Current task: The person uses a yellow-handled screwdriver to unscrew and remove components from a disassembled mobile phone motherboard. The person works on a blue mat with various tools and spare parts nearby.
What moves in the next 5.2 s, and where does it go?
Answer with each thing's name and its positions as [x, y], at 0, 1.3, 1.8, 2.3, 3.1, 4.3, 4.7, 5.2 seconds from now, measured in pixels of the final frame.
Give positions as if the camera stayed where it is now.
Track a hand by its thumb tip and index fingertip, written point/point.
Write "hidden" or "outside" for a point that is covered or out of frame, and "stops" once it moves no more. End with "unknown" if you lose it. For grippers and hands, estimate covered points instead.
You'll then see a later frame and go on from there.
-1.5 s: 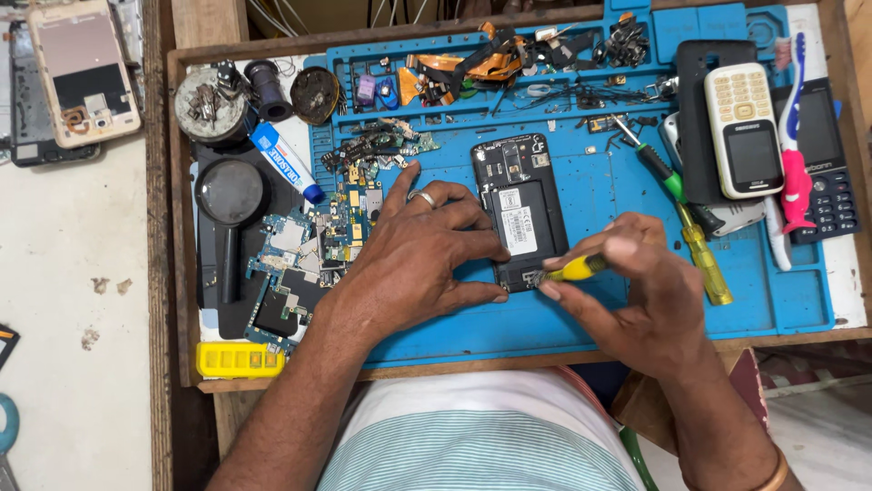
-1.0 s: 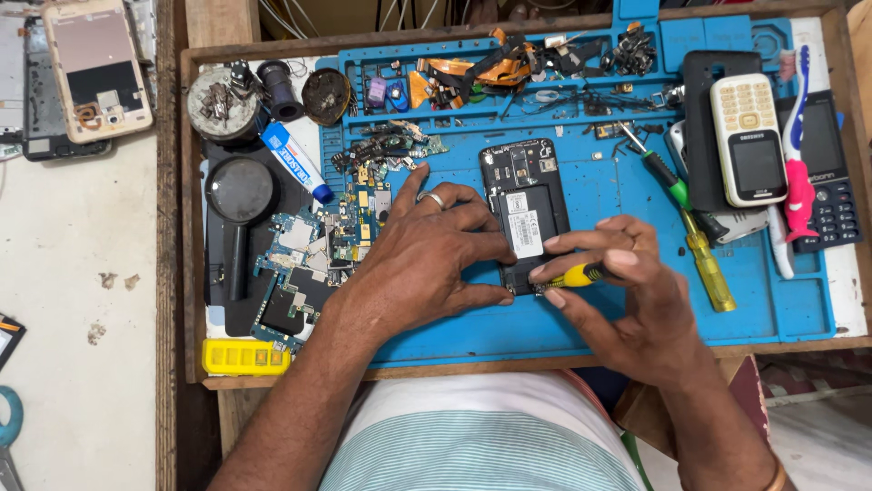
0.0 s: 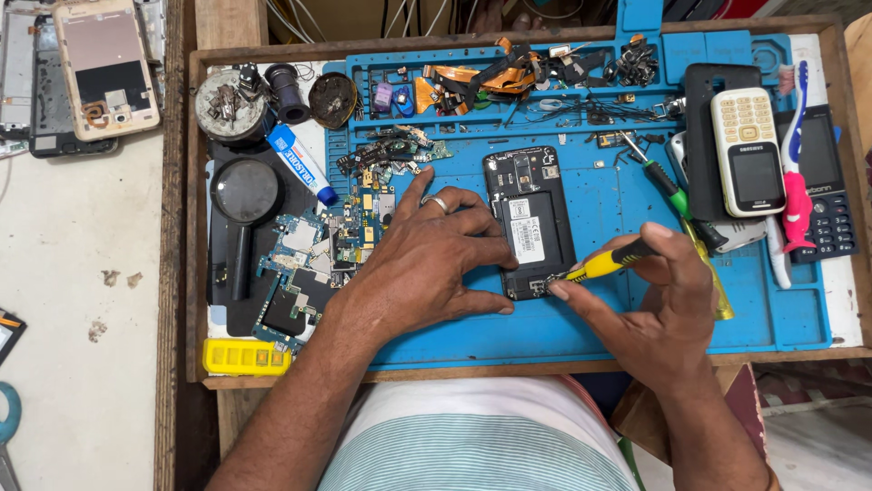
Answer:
yellow and black screwdriver: [602, 263] [587, 282] [594, 278] [598, 269] [632, 249] [583, 267] [552, 289] [560, 286]
left hand: [499, 320]/[508, 266] [499, 316]/[507, 267] [504, 317]/[510, 267] [506, 316]/[509, 266] [537, 327]/[531, 294] [487, 312]/[502, 265] stops
right hand: [564, 284]/[651, 226] [558, 302]/[616, 250] [550, 302]/[633, 241] [561, 281]/[637, 224] [584, 283]/[699, 201] [547, 293]/[619, 229] [527, 288]/[584, 251] [528, 294]/[596, 249]

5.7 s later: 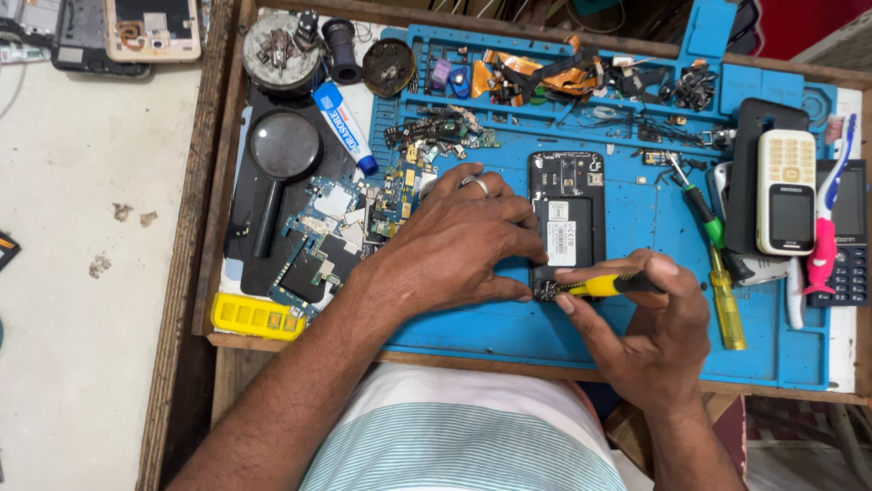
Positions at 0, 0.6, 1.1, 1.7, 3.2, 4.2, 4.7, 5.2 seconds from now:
yellow and black screwdriver: [602, 285] [613, 294] [609, 286] [610, 284] [598, 276] [601, 272] [604, 269] [649, 240]
right hand: [563, 301]/[648, 252] [563, 300]/[666, 269] [566, 303]/[654, 249] [564, 297]/[666, 252] [557, 307]/[638, 244] [564, 295]/[639, 232] [569, 294]/[639, 230] [602, 280]/[701, 188]

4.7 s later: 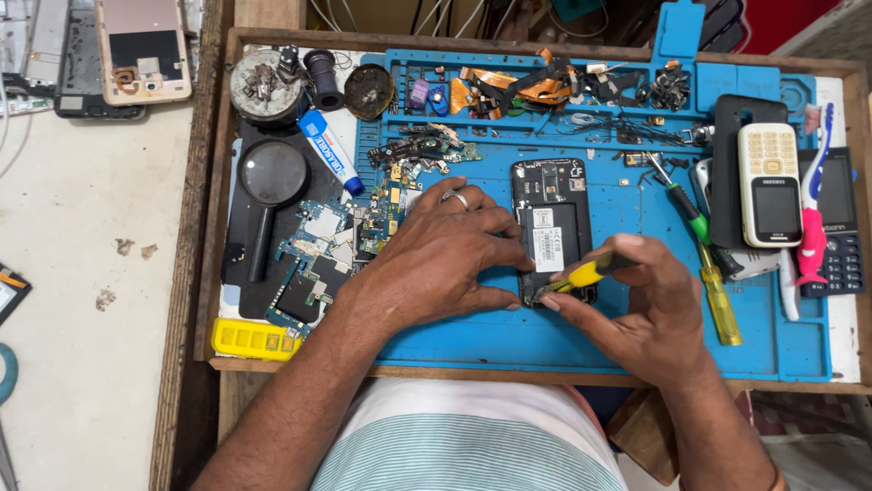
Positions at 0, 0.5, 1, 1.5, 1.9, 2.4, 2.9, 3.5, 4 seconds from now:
yellow and black screwdriver: [586, 274] [629, 243] [671, 229] [743, 226] [755, 265] [768, 267] [796, 270] [810, 267] [809, 268]
opened black smartphone with white label: [552, 232] [551, 231] [571, 229] [582, 233] [586, 240] [584, 238] [590, 242] [576, 249] [571, 254]
left hand: [506, 311]/[525, 268] [508, 313]/[527, 267] [562, 310]/[548, 293] [554, 308]/[542, 261] [527, 220]/[630, 204] [530, 254]/[609, 181] [545, 274]/[589, 175] [525, 297]/[559, 197] [505, 299]/[532, 204]
right hand: [556, 300]/[613, 235] [587, 284]/[674, 191] [611, 263]/[735, 180] [677, 255]/[819, 191] [694, 286]/[840, 219] [709, 280]/[864, 236] [730, 282]/outside [739, 278]/outside [738, 277]/outside

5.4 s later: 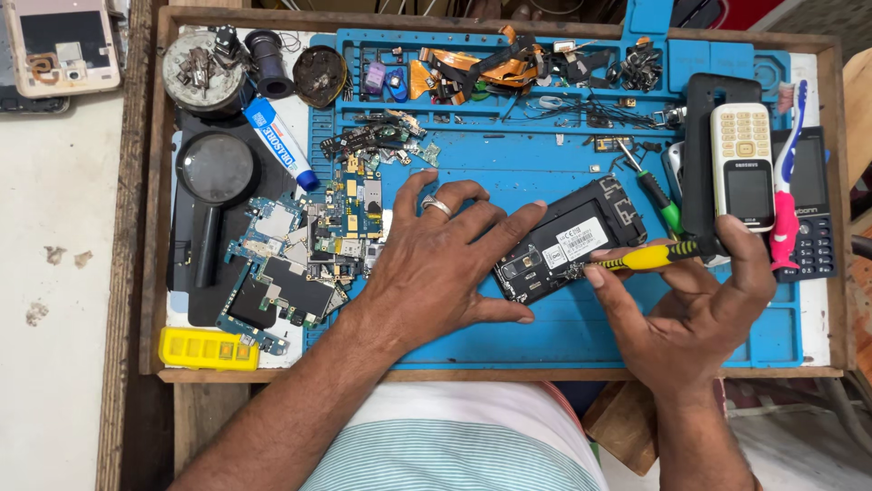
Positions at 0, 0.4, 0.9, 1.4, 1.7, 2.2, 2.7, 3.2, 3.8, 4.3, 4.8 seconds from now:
yellow and black screwdriver: [646, 256] [627, 264] [620, 258] [622, 268] [624, 265] [626, 268] [618, 267] [625, 270] [628, 257] [615, 275] [622, 268]
right hand: [597, 271]/[717, 228] [585, 271]/[693, 235] [579, 273]/[674, 226] [576, 273]/[682, 238] [584, 284]/[670, 235] [579, 274]/[680, 236] [565, 275]/[673, 232] [583, 279]/[694, 242] [582, 279]/[692, 223] [576, 287]/[667, 243] [578, 284]/[672, 234]

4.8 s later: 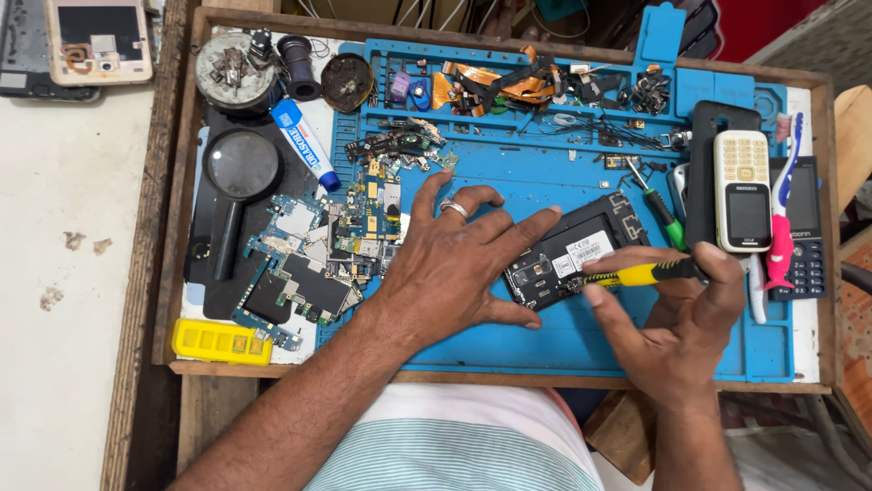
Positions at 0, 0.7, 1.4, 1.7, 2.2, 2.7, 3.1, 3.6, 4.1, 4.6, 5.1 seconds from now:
yellow and black screwdriver: [636, 274] [633, 272] [599, 251] [590, 265] [603, 268] [604, 236] [599, 244] [596, 251] [591, 235] [554, 209] [552, 211]
opened black smartphone with white label: [574, 252] [573, 252] [557, 247] [553, 257] [551, 247] [551, 247] [551, 247] [551, 247] [556, 240] [532, 224] [530, 223]
left hand: [533, 336]/[552, 211] [532, 339]/[552, 213] [512, 309]/[534, 200] [508, 318]/[538, 205] [565, 305]/[575, 221] [434, 398]/[375, 309] [380, 461]/[301, 335] [520, 369]/[481, 240] [516, 304]/[528, 196] [496, 274]/[511, 168] [511, 276]/[514, 163]
right hand: [591, 288]/[688, 243] [588, 290]/[687, 226] [575, 279]/[648, 208] [557, 281]/[640, 216] [561, 287]/[650, 229] [566, 250]/[653, 187] [559, 253]/[650, 193] [555, 268]/[645, 204] [558, 261]/[635, 184] [522, 236]/[590, 153] [519, 244]/[587, 160]

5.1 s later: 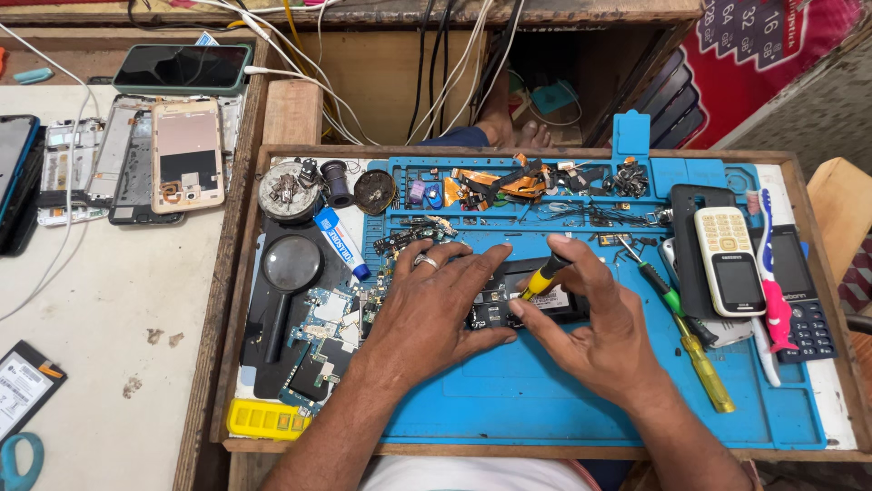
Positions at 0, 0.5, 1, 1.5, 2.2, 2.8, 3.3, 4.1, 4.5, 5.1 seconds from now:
yellow and black screwdriver: [540, 281] [548, 281] [587, 257] [577, 257] [565, 247] [560, 249] [557, 256] [560, 249] [543, 270] [558, 257]
opened black smartphone with white label: [529, 293] [532, 291] [537, 290] [528, 295] [544, 303] stops
left hand: [514, 341]/[504, 243] [511, 342]/[503, 262] [511, 326]/[499, 312] [502, 344]/[480, 276] [497, 358]/[486, 281] stops
right hand: [518, 311]/[560, 238] [523, 304]/[569, 236] [550, 282]/[627, 206] [545, 278]/[615, 204] [540, 269]/[595, 195] [536, 267]/[591, 196] [536, 274]/[580, 210] [541, 272]/[584, 202] [527, 287]/[556, 242] [530, 281]/[585, 217]

